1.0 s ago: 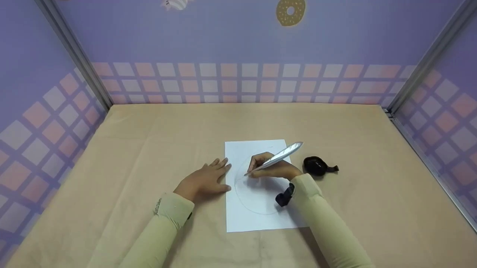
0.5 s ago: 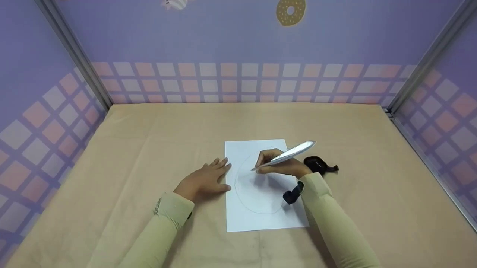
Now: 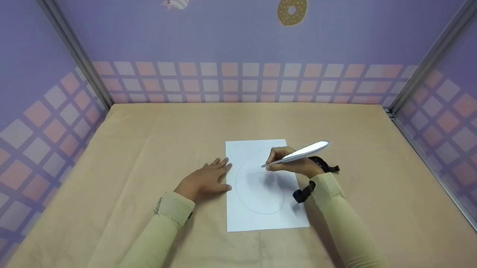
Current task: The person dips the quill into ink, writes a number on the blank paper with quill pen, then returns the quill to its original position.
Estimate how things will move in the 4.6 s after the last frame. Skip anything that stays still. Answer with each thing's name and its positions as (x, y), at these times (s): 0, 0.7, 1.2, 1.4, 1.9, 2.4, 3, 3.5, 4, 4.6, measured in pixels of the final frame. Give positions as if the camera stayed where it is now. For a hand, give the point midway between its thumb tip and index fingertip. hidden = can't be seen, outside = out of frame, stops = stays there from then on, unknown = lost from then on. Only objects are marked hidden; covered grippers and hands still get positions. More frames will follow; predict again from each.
white feather quill pen: (296, 155) (320, 156) (336, 158) (341, 159) (355, 162) (362, 164) (364, 165) (363, 166) (361, 168) (359, 172)
right hand: (266, 164) (286, 161) (301, 160) (305, 160) (316, 161) (325, 161) (329, 162) (330, 164) stops

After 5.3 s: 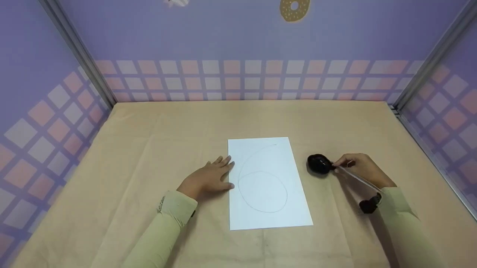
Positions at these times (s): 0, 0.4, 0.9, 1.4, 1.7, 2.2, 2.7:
white feather quill pen: (358, 179) (354, 184) (352, 188) (347, 193) (342, 196) stops

